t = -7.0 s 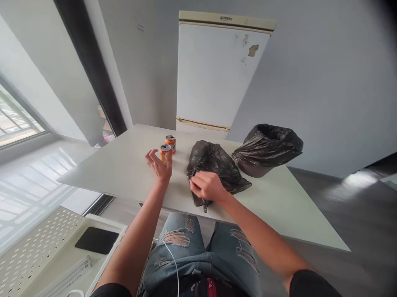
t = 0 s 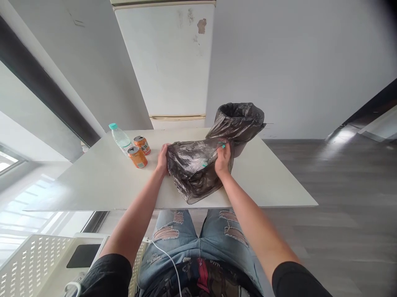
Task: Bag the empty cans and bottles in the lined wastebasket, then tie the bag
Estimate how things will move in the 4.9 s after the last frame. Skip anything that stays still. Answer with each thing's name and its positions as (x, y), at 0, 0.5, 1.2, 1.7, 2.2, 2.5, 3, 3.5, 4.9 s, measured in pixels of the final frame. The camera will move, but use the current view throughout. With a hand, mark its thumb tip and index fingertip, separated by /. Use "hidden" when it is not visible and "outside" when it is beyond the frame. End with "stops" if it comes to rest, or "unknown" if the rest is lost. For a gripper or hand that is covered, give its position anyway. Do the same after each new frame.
loose black plastic bag: (194, 171) (203, 177) (175, 175) (175, 175) (179, 194) (187, 195) (191, 189) (190, 178) (201, 175)
clear bottle with teal cap: (207, 159) (206, 166) (187, 195) (108, 156) stops
left hand: (168, 144)/(172, 147) (181, 153)/(180, 152) (184, 211)/(187, 176) (125, 161)/(109, 157) (139, 183)/(142, 178) (162, 196)/(163, 192) (156, 185)/(164, 184) (155, 146)/(157, 150) (166, 177)/(167, 163)
right hand: (219, 145)/(217, 138) (217, 148)/(217, 152) (191, 197)/(188, 193) (219, 200)/(216, 198) (212, 210)/(209, 205) (215, 210)/(209, 206) (225, 164)/(219, 165) (230, 162)/(223, 162) (233, 173)/(236, 160)

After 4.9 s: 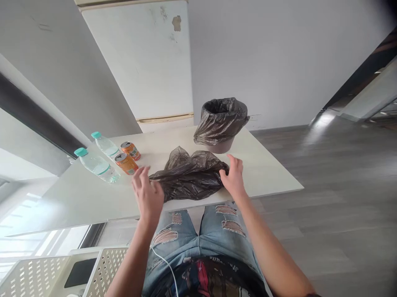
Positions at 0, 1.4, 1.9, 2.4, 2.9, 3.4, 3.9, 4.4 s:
loose black plastic bag: (189, 176) (186, 175) (187, 176) (178, 177) (175, 192) (171, 183) (169, 180) (170, 179)
left hand: (156, 182)/(156, 168) (168, 169)/(164, 161) (168, 168)/(164, 160) (199, 210)/(198, 187) (167, 223)/(179, 213) (154, 188)/(154, 186) (175, 183)/(175, 169) (176, 183)/(174, 170)
right hand: (223, 169)/(225, 156) (205, 172)/(202, 163) (204, 172)/(201, 163) (200, 184)/(199, 171) (225, 207)/(207, 202) (190, 163)/(191, 166) (175, 175)/(170, 166) unknown

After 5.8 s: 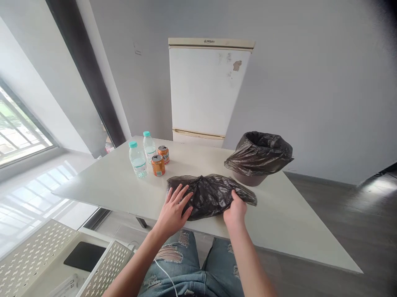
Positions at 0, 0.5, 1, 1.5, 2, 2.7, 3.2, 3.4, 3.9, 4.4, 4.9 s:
loose black plastic bag: (210, 196) (198, 191) (191, 195) (189, 196) (192, 195) (193, 194) (193, 196) (193, 194) (193, 193) (199, 199) (206, 199)
left hand: (189, 205)/(192, 193) (181, 200)/(185, 190) (173, 195)/(178, 182) (172, 198)/(177, 187) (192, 194)/(191, 181) (202, 205)/(202, 190) (174, 192)/(169, 193) (179, 189)/(174, 189) (178, 189)/(174, 175) (164, 196)/(171, 200) (206, 191)/(209, 182)
right hand: (231, 187)/(233, 183) (194, 201)/(190, 183) (196, 189)/(192, 179) (199, 186)/(194, 177) (196, 191)/(194, 180) (206, 182)/(201, 176) (208, 185)/(214, 193) (206, 188)/(212, 192) (209, 189)/(211, 177) (218, 194)/(211, 198) (217, 193)/(209, 197)

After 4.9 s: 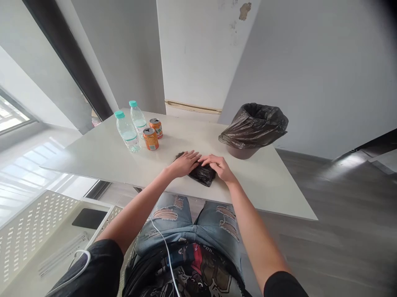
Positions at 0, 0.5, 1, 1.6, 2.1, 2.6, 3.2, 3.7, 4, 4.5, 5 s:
loose black plastic bag: (198, 171) (194, 177) (188, 176) (189, 178) (189, 174) (192, 185) (189, 172) (191, 172) (197, 172) stops
left hand: (199, 163)/(203, 156) (189, 169)/(193, 163) (192, 171)/(199, 163) (194, 172)/(199, 163) (184, 164)/(189, 156) (180, 200)/(192, 193) (182, 171)/(179, 169) (197, 184)/(202, 171) (194, 184)/(201, 171) (191, 179)/(197, 166) (194, 181)/(197, 167)
right hand: (210, 165)/(202, 168) (211, 170)/(201, 171) (194, 171)/(198, 162) (196, 175)/(199, 165) (193, 180)/(201, 168) (208, 187)/(202, 184) (198, 175)/(197, 169) (198, 180)/(191, 168) (191, 177)/(195, 164) (195, 175)/(199, 164) (196, 177)/(200, 165)

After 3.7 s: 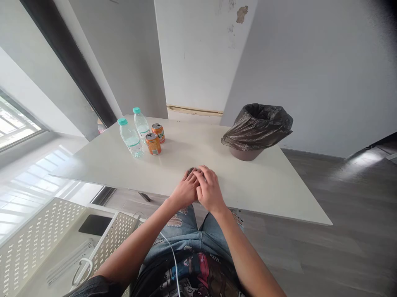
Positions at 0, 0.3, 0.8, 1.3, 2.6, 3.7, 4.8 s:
loose black plastic bag: (194, 177) (200, 176) (200, 176) (201, 178) (201, 179) (201, 180) (248, 180)
left hand: (201, 188)/(205, 175) (198, 188)/(205, 175) (194, 183)/(200, 170) (198, 186)/(201, 171) unknown
right hand: (202, 185)/(194, 172) (195, 182)/(198, 168) (198, 179)/(202, 168) (199, 181)/(203, 169) (200, 182)/(203, 170) (184, 179)/(190, 166) (241, 176)/(244, 167)

